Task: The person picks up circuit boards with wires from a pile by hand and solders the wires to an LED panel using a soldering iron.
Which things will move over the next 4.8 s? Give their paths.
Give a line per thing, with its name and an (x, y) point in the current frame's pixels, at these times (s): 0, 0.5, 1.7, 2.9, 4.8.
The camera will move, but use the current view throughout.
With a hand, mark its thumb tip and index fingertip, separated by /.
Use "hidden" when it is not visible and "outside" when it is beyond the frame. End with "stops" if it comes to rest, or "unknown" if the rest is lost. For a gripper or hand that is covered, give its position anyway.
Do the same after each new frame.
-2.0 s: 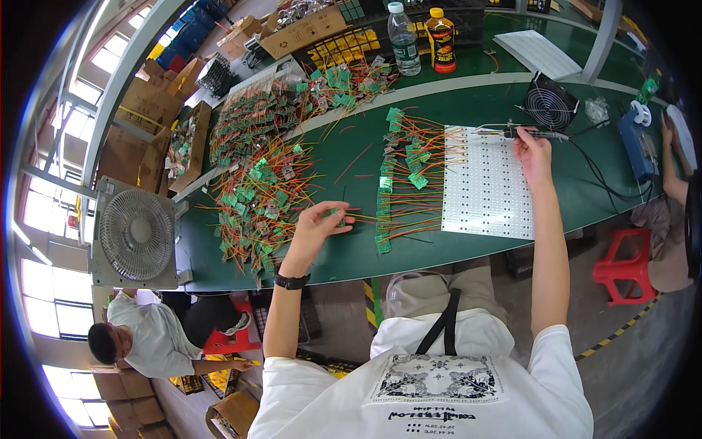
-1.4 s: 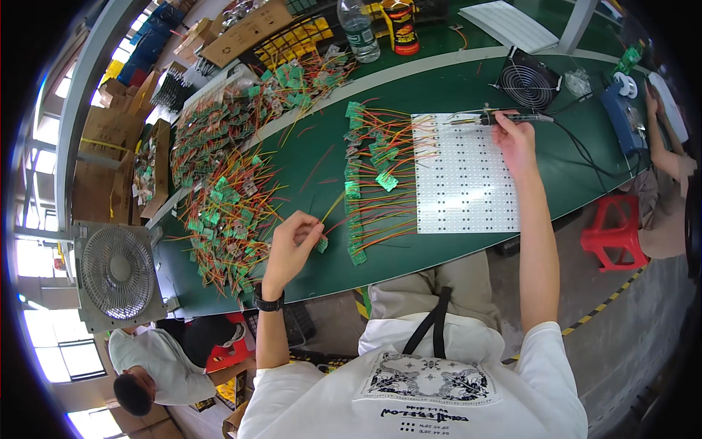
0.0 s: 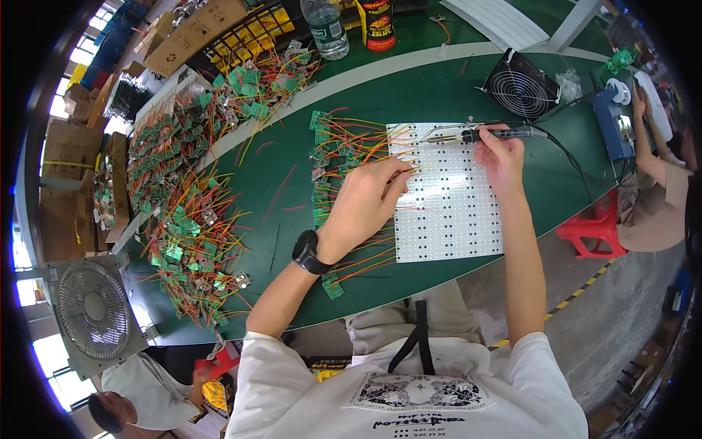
soldering iron: (480, 135) (481, 134) (481, 136) (485, 137) (489, 160)
left hand: (407, 177)/(407, 172) (409, 189)/(404, 186) (406, 163)/(408, 169) (404, 177)/(401, 172) (406, 180)/(402, 178)
right hand: (483, 131)/(479, 128) (486, 130)/(480, 127) (485, 132)/(479, 128) (485, 134)/(480, 130) (492, 160)/(488, 152)

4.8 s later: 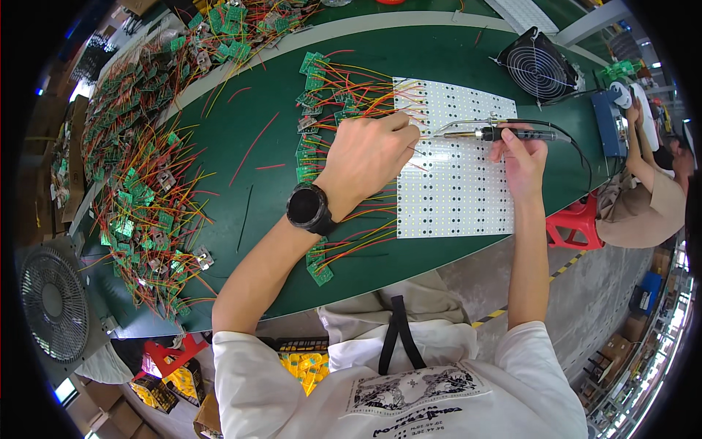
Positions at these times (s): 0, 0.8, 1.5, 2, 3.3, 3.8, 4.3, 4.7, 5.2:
soldering iron: (500, 134) (498, 135) (494, 138) (493, 137) (502, 122) (499, 120) (505, 119) (505, 126) (498, 121)
right hand: (505, 134)/(499, 125) (502, 133)/(498, 127) (496, 138)/(492, 131) (496, 138)/(492, 131) (512, 120)/(505, 114) (505, 116)/(498, 111) (512, 117)/(504, 111) (513, 124)/(507, 117) (504, 118)/(497, 113)

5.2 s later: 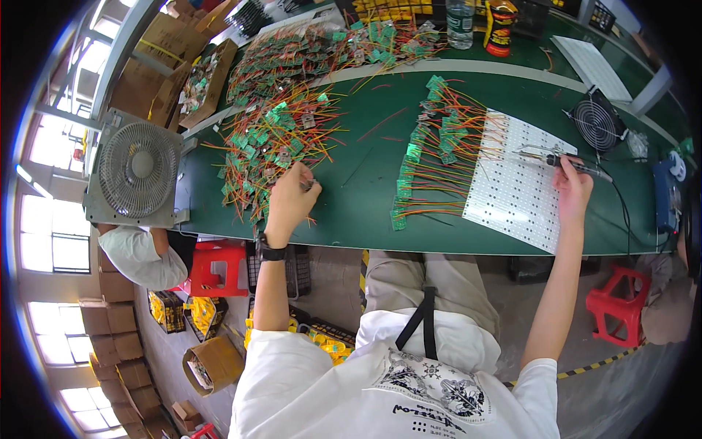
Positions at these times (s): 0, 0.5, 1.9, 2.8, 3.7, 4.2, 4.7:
soldering iron: (562, 161) (561, 163) (560, 167) (559, 176) stops
small green circuit board with wires: (306, 184) (333, 211) hidden hidden hidden hidden hidden
left hand: (317, 183)/(307, 175) (324, 196)/(316, 181) (496, 170)/(492, 166) (494, 161)/(490, 158) (493, 160)/(490, 158) (501, 161)/(492, 160) (496, 168)/(493, 164)
right hand: (565, 159)/(562, 155) (564, 161)/(559, 158) (563, 166)/(560, 162) (560, 174)/(558, 169) (558, 176)/(557, 169) (568, 172)/(566, 166) (562, 174)/(560, 168)

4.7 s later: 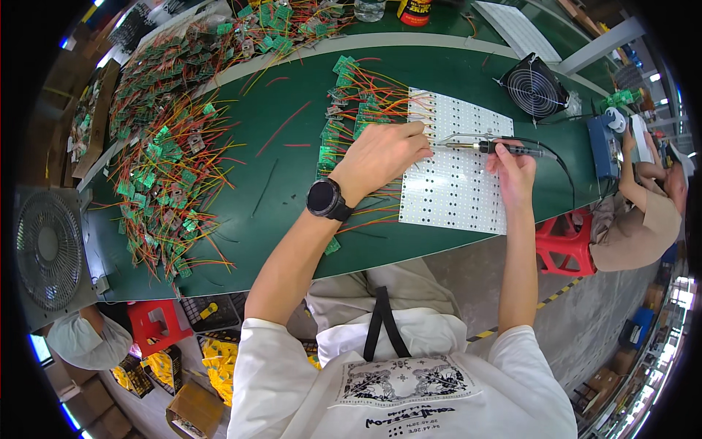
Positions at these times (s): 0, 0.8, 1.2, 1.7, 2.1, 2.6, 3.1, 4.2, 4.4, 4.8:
left hand: (427, 155)/(422, 150) (424, 153)/(419, 149) (425, 153)/(419, 149) (424, 152)/(418, 148) (424, 152)/(417, 147) (408, 131)/(402, 123) unknown

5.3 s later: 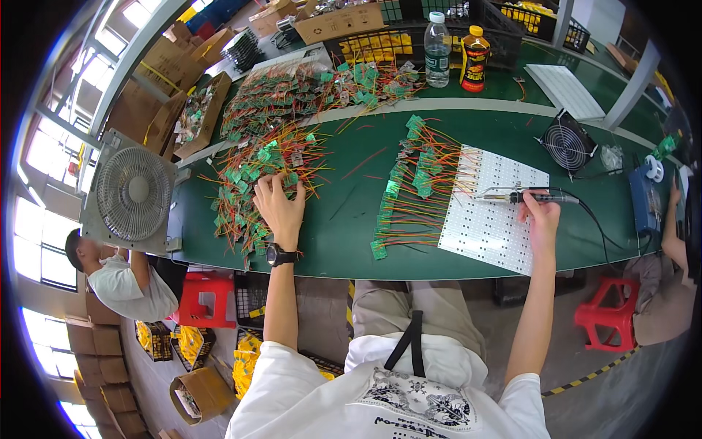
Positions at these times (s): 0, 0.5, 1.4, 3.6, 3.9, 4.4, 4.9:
small green circuit board with wires: (292, 179) (311, 188) (426, 197) hidden hidden hidden hidden
left hand: (299, 183)/(284, 178) (307, 184)/(301, 181) (453, 191)/(458, 193) (459, 206)/(457, 205) (459, 205)/(456, 205) (470, 219)/(464, 216) (462, 208)/(459, 207)

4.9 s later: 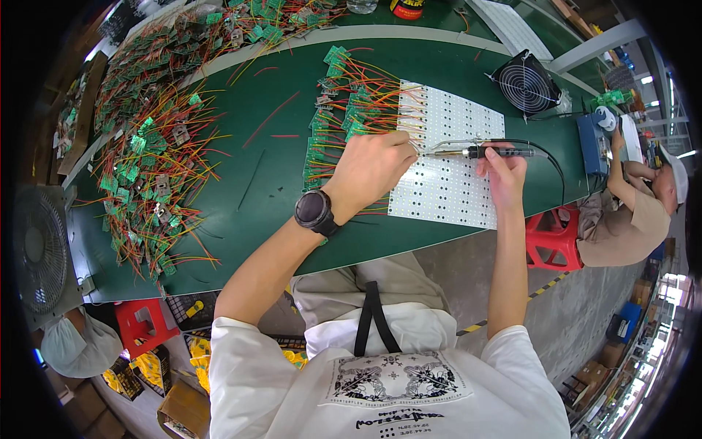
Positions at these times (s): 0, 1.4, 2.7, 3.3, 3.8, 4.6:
soldering iron: (485, 153) (490, 150) (478, 142) (476, 141) (478, 142) (482, 146)
small green circuit board with wires: hidden hidden (144, 212) (220, 233) (247, 231) hidden
left hand: (411, 161)/(406, 159) (415, 161)/(410, 158) (154, 210)/(141, 204) (229, 227)/(217, 221) (237, 212)/(230, 213) (429, 171)/(433, 166)
right hand: (490, 151)/(484, 144) (496, 150)/(489, 143) (480, 139)/(477, 137) (481, 138)/(477, 137) (481, 140)/(479, 138) (484, 144)/(481, 141)

